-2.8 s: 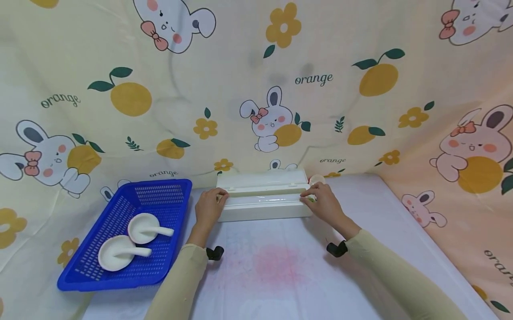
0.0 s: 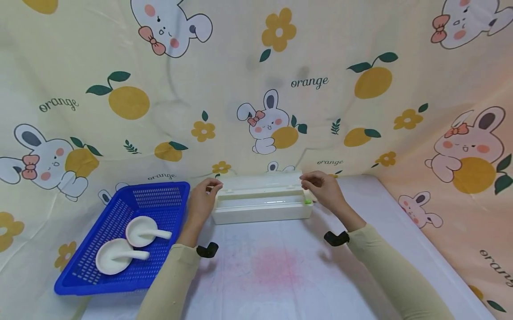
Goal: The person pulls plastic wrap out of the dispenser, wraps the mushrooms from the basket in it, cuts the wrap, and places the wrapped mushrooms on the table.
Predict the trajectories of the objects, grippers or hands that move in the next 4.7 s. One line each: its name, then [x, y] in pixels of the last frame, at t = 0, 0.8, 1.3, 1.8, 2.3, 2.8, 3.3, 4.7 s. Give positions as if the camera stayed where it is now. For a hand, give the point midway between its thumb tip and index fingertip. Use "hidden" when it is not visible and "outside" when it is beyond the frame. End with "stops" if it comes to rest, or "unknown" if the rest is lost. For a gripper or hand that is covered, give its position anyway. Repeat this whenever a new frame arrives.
clear plastic wrap sheet: [262, 191] [261, 186] [261, 182] [262, 178] [262, 175] [263, 173] [264, 180] [268, 234]
left hand: [226, 184] [223, 173] [222, 166] [220, 158] [219, 151] [218, 148] [218, 160] [230, 256]
right hand: [306, 181] [310, 169] [312, 162] [315, 154] [318, 147] [321, 143] [325, 156] [326, 248]

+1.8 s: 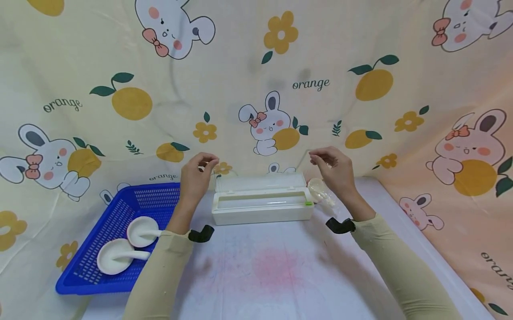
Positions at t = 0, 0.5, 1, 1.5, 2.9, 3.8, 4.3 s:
clear plastic wrap sheet: [263, 179] [264, 176] [264, 173] [266, 180] [269, 235] [267, 249] [267, 249]
left hand: [221, 159] [220, 152] [220, 149] [220, 161] [231, 257] [230, 284] [235, 280]
right hand: [316, 155] [320, 148] [322, 144] [326, 158] [327, 250] [320, 285] [317, 284]

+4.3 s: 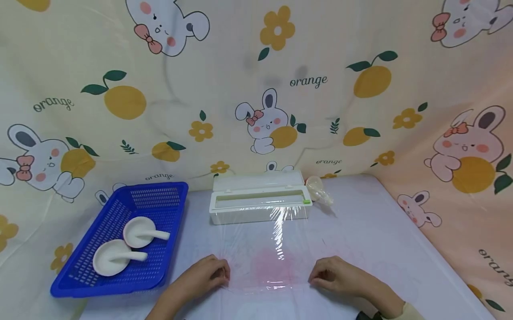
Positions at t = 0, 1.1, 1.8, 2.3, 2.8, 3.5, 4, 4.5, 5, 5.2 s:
red-capped toy mushroom with white stem: [143, 233] [143, 233] [143, 233] [143, 233] [143, 233] [142, 232] [143, 213] [168, 210] [198, 221] [210, 224]
left hand: [233, 280] [210, 241] [156, 215] [134, 216] [132, 226] [131, 220] [129, 206] [157, 200] [189, 207] [201, 211]

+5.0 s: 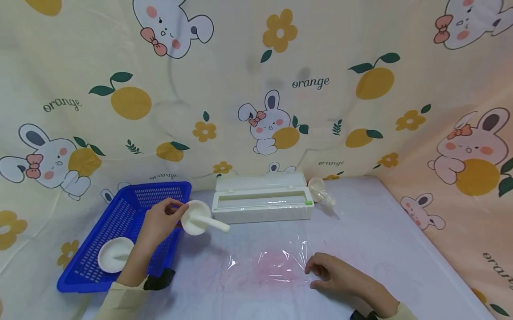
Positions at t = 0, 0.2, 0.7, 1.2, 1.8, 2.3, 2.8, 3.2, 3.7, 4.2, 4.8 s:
red-capped toy mushroom with white stem: [200, 220] [212, 224] [238, 235] [254, 240] [258, 245] stops
left hand: [191, 206] [203, 211] [231, 221] [246, 227] [252, 231] [247, 230] [242, 235] [240, 249] [236, 286] [236, 276] [237, 252]
right hand: [313, 279] [313, 279] [313, 279] [313, 279] [312, 279] [316, 282] [316, 281] [317, 279] [318, 279] [318, 275] [318, 264]

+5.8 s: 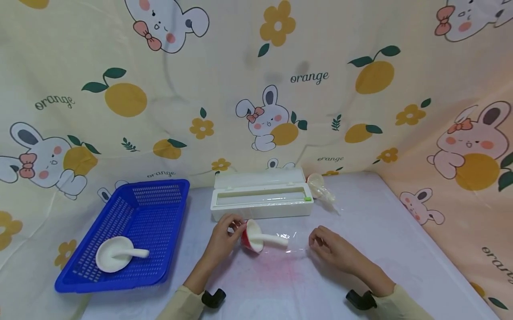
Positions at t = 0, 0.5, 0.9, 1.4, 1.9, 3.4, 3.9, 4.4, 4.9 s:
red-capped toy mushroom with white stem: [258, 236] [258, 233] [258, 233] [259, 232] [259, 229] [257, 224] [256, 199] [257, 188] [256, 179]
clear plastic wrap sheet: [273, 234] [272, 230] [269, 228] [268, 227] [267, 226] [266, 221] [266, 203] [267, 194] [267, 188]
left hand: [250, 225] [252, 220] [251, 218] [253, 217] [256, 227] [254, 221] [251, 195] [251, 182] [251, 173]
right hand: [315, 245] [307, 228] [298, 221] [288, 236] [287, 239] [291, 231] [290, 205] [290, 191] [290, 182]

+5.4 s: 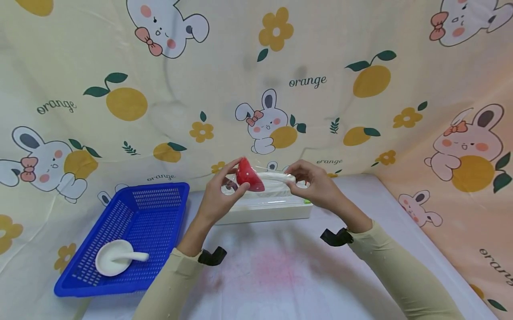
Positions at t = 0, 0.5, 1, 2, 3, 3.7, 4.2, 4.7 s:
red-capped toy mushroom with white stem: [256, 177] [258, 192] [259, 215] [260, 240] [262, 233] [263, 230] stops
clear plastic wrap sheet: [267, 188] [267, 197] [267, 212] [267, 228] [268, 225] [270, 224] [268, 224] [268, 220]
left hand: [251, 172] [251, 187] [253, 210] [257, 234] [257, 225] stops
right hand: [291, 180] [293, 194] [293, 221] [292, 249] [289, 237] [287, 235] [286, 237] [289, 231]

